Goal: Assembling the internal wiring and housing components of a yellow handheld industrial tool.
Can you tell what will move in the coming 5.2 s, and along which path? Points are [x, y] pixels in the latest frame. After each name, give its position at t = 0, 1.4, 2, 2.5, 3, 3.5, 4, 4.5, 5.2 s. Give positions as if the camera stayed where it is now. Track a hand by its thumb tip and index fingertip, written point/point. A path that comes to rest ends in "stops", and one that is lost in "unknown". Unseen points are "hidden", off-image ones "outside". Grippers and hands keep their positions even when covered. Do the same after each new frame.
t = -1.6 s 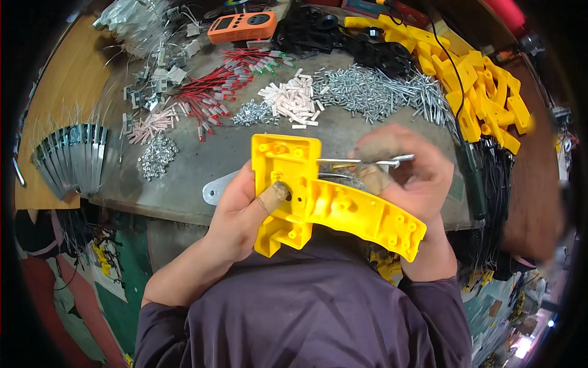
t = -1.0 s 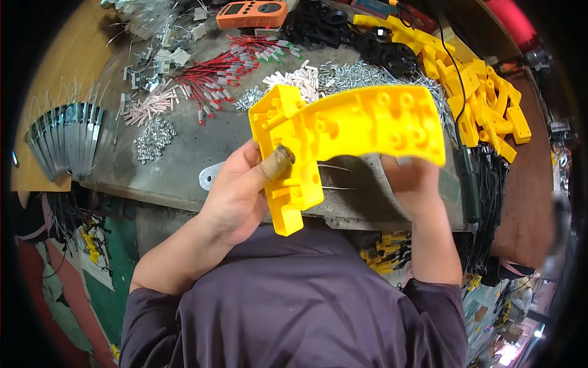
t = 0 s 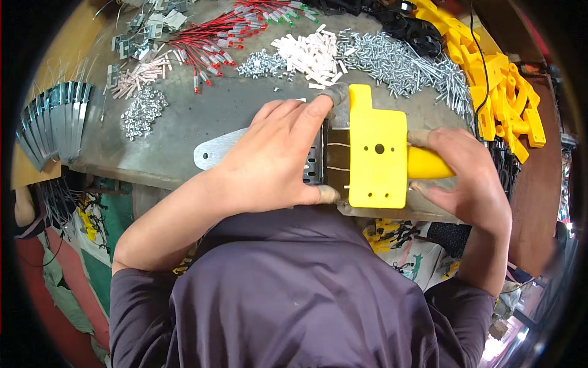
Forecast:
yellow plastic housing half with handle: [386, 158] [336, 161] [328, 164] [347, 164] [349, 162] [349, 162] [345, 164] [343, 164] [344, 157]
metal heating plate with perforated bracket: [230, 152] [213, 160] [207, 163] [218, 163] [251, 166] [251, 166] [277, 175] [281, 178] [281, 171]
dark green electric screwdriver: hidden [483, 161] [458, 147] [442, 146] [443, 143] [444, 146] [443, 146] [441, 145] [442, 138]
left hand: [323, 187]/[326, 96] [301, 198]/[316, 122] [298, 198]/[313, 125] [314, 201]/[326, 124] [165, 98]/[147, 74] [187, 103]/[186, 78] [283, 142]/[303, 99] [285, 145]/[306, 106] [281, 137]/[291, 117]
right hand: [430, 183]/[419, 141] [481, 164]/[495, 160] [490, 155]/[478, 125] [476, 145]/[461, 133] [477, 143]/[462, 127] [479, 147]/[465, 132] [473, 146]/[459, 131] [473, 144]/[458, 130] [472, 141]/[458, 126]

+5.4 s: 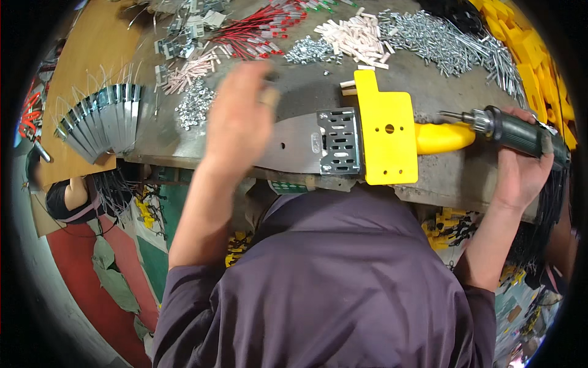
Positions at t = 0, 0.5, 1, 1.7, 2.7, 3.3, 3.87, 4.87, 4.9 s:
yellow plastic housing half with handle: [397, 136] [397, 136] [397, 136] [397, 136] [372, 136] [365, 136] [360, 145] [353, 134] [355, 135]
metal heating plate with perforated bracket: [303, 144] [303, 144] [281, 137] [273, 135] [307, 147] [317, 145] [320, 144] stops
dark green electric screwdriver: [516, 132] [505, 169] [494, 168] [495, 170] [531, 152] stops
green indicator lamp with wire leads: hidden hidden hidden hidden hidden [372, 11] [365, 118] [392, 95] [392, 95]
left hand: [270, 92]/[270, 68] [298, 150]/[295, 122] [327, 163]/[344, 141] [332, 168]/[330, 161] [296, 126]/[289, 100] [308, 135]/[302, 105] [313, 150]/[301, 99] [314, 149]/[305, 106] [313, 149]/[304, 107]
right hand: [545, 140]/[530, 118] [539, 174]/[521, 146] [527, 166]/[510, 148] [529, 171]/[511, 151] [496, 90]/[496, 76] [397, 35]/[395, 25] [374, 117]/[366, 103] [310, 35]/[308, 24] [318, 36]/[318, 25]

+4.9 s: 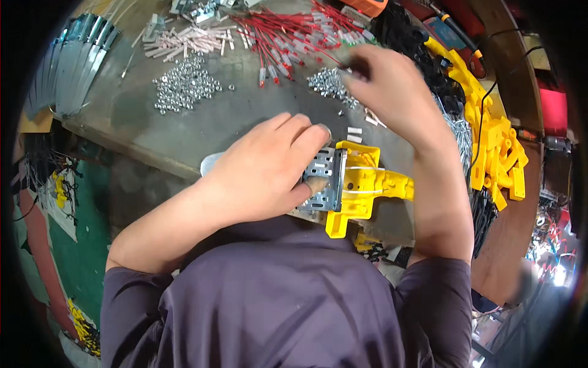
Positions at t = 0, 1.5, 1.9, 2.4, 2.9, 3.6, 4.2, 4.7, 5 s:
yellow plastic housing half with handle: [362, 184] [363, 187] [359, 208] [360, 214] [364, 210] [373, 211] stops
metal heating plate with perforated bracket: [314, 177] [320, 177] [298, 211] [293, 209] [294, 207] [259, 182] stops
green indicator lamp with wire leads: [369, 161] [369, 161] [369, 161] [369, 161] [369, 161] [391, 146] [396, 139] [398, 133] [401, 154]
red indicator lamp with wire leads: [335, 61] [367, 161] [366, 181] [374, 147] [369, 145] [367, 140] [382, 143] [374, 142] [378, 155]
left hand: [306, 181]/[320, 142] [307, 186]/[319, 131] [360, 190]/[366, 137] [365, 202]/[361, 137] [354, 187]/[358, 129] [349, 198]/[374, 188] [340, 187]/[366, 172] [339, 180]/[342, 152] [351, 170]/[348, 131]
right hand: [352, 77]/[353, 66] [372, 161]/[379, 146] [382, 171]/[375, 163] [360, 178]/[349, 168] [358, 176]/[352, 161] [385, 170]/[390, 167] [377, 155]/[374, 147] [369, 157]/[369, 147] [375, 179]/[376, 166]

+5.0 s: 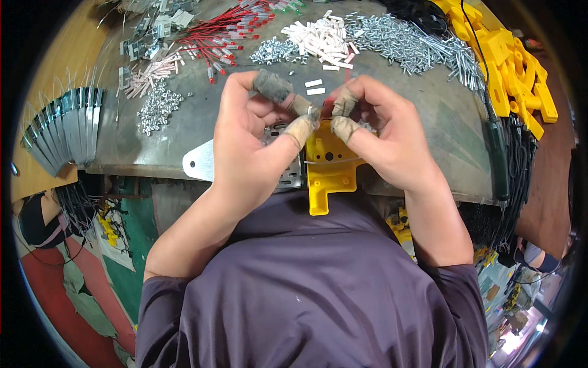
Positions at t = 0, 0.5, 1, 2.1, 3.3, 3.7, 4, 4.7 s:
red indicator lamp with wire leads: [329, 97] [314, 79] [313, 78] [311, 73] [310, 82] [312, 82] stops
left hand: [305, 122]/[280, 86] [303, 114]/[273, 76] [302, 114]/[273, 76] [318, 136]/[329, 108] [321, 133]/[298, 93] [313, 134]/[296, 100] [325, 136]/[304, 99] [339, 177]/[354, 154]
right hand: [339, 123]/[339, 110] [323, 125]/[323, 121] [318, 124]/[323, 125] [357, 143]/[357, 127] [359, 114]/[360, 93] [355, 118]/[351, 117] [360, 129]/[358, 114] [317, 89]/[314, 53]

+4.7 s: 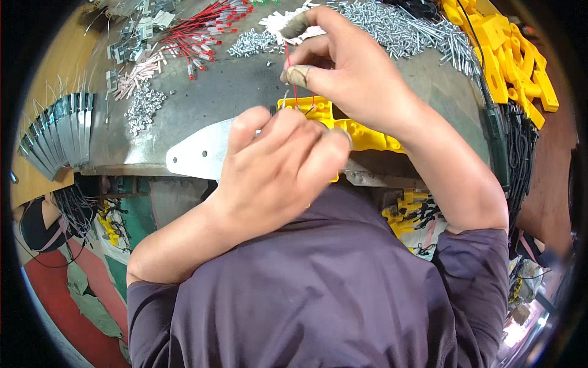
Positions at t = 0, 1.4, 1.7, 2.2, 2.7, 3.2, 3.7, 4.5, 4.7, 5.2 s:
metal heating plate with perforated bracket: [207, 152] [207, 152] [207, 152] [207, 152] [207, 152] [207, 152] [239, 143] [204, 135] stops
bundled black power cord: hidden hidden hidden hidden hidden hidden hidden hidden [553, 131] [553, 163]
red indicator lamp with wire leads: [291, 74] [275, 97] [277, 96] [268, 93] [259, 90] [249, 88] stops
left hand: [320, 167]/[330, 143] [279, 138]/[295, 106] [302, 143]/[307, 126] [283, 134]/[276, 112] [294, 138]/[296, 118] [295, 142]/[275, 110] [275, 151]/[250, 104] [397, 231]/[411, 78] [416, 223]/[421, 171] [431, 231]/[458, 185]
right hand: [291, 77]/[288, 41] [349, 125]/[336, 88] [342, 139]/[338, 119] [339, 106]/[340, 89] [335, 145]/[329, 135] [342, 122]/[333, 95] [458, 88]/[466, 79] unknown

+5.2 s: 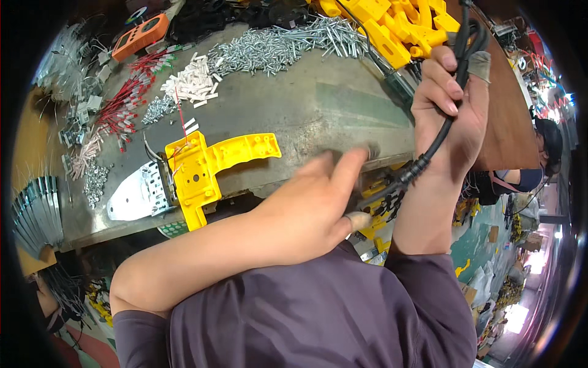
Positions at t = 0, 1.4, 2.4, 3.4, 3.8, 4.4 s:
bundled black power cord: [459, 78] [338, 127] [318, 142] [328, 121] stops
left hand: [355, 211]/[360, 156] [226, 182]/[191, 138] [215, 183]/[195, 158] [98, 152]/[92, 136] [98, 140]/[95, 120] [91, 140]/[81, 120]
right hand: [478, 62]/[462, 46] [234, 150]/[234, 155] [251, 186]/[233, 177] [244, 158]/[240, 152] [234, 159]/[231, 151] [231, 160]/[232, 155]

